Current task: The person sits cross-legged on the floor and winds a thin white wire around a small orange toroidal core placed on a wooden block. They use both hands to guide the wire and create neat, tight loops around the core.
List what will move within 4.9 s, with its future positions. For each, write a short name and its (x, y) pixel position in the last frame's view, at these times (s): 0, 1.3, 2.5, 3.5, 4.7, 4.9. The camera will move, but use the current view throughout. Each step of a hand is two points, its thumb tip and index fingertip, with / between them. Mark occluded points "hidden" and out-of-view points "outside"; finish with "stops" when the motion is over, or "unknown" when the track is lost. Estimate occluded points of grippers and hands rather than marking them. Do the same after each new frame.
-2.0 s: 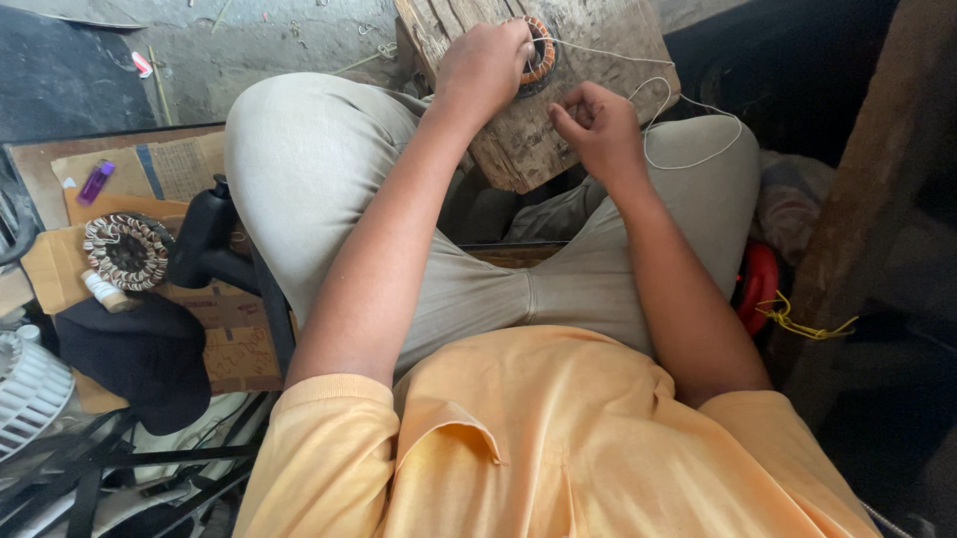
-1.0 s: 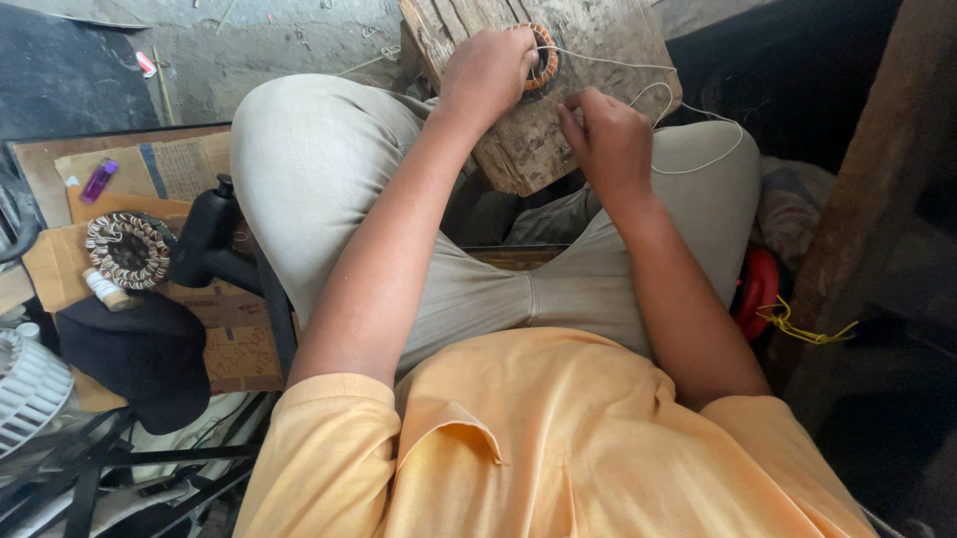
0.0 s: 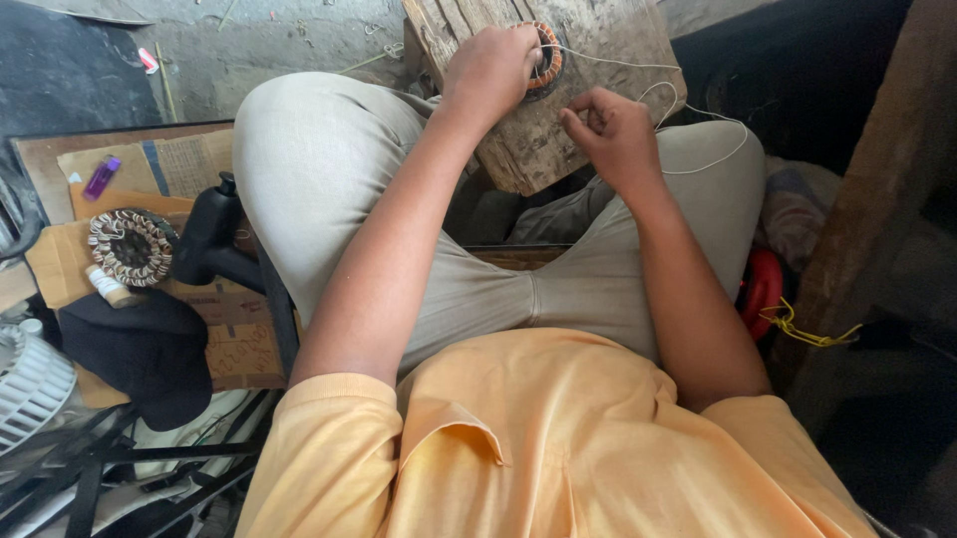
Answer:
thin white string: (664, 84) (664, 84) (669, 83) (668, 84) (583, 121) (591, 90)
left hand: (537, 51)/(529, 50) (537, 55)/(530, 52) (525, 60)/(539, 56) (532, 61)/(539, 62) (533, 62)/(544, 64) (540, 58)/(548, 59)
right hand: (565, 115)/(575, 116) (550, 104)/(563, 109) (548, 82)/(554, 61) (555, 71)/(584, 35) (578, 161)/(588, 143) (532, 126)/(546, 123)

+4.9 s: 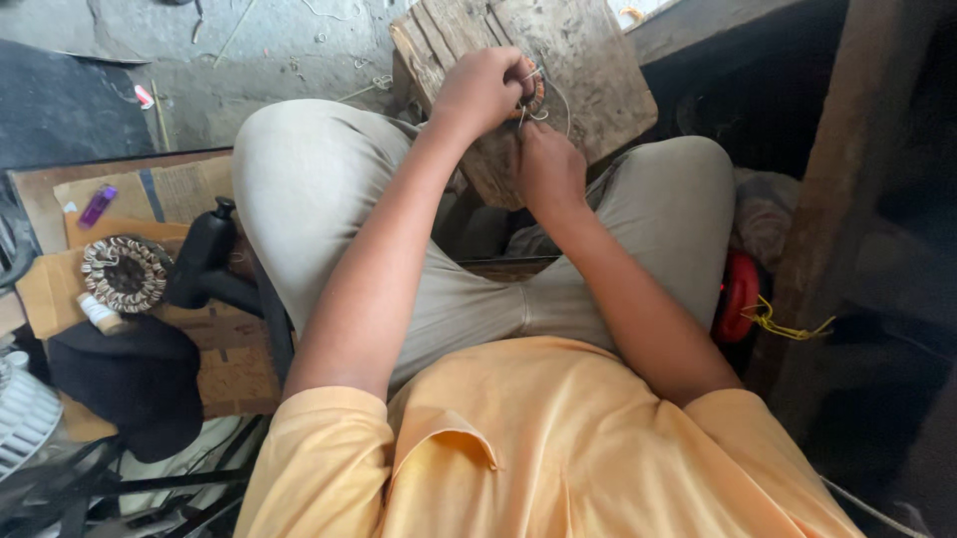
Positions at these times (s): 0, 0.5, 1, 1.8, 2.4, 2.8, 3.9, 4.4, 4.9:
thin white string: (565, 108) (593, 136) (607, 169) (534, 291) (612, 252) (611, 206) (523, 129) (530, 117) (537, 110)
left hand: (517, 80)/(525, 80) (521, 79)/(529, 82) (518, 100)/(524, 93) (523, 96)/(528, 105) (518, 89)/(528, 77) (521, 89)/(531, 79) (529, 92)/(530, 70) (536, 76)/(530, 54) (535, 68)/(535, 49)
right hand: (512, 142)/(526, 139) (692, 175)/(650, 177) (755, 229)/(693, 253) (629, 531)/(618, 522) (693, 332)/(686, 322) (601, 278)/(601, 277) (516, 144)/(532, 135) (529, 119)/(545, 131) (546, 117)/(541, 129)

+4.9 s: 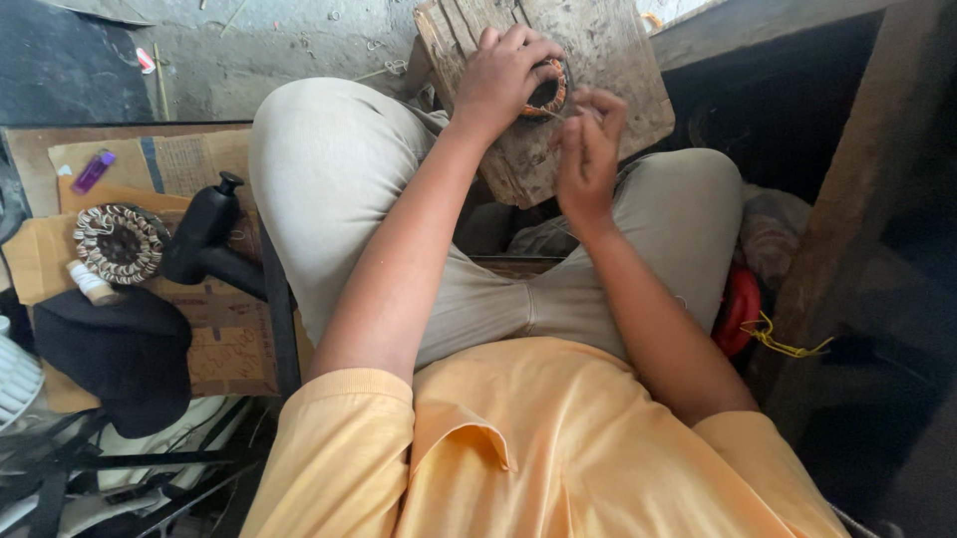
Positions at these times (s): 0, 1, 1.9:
small orange copper-wound toroidal core: (544, 87) (544, 105) (544, 110)
thin white string: (559, 115) (585, 158) (580, 156)
left hand: (554, 73)/(557, 54) (550, 78)/(557, 69) (551, 105)/(554, 53)
right hand: (569, 123)/(561, 134) (586, 33)/(576, 71) (623, 15)/(602, 44)

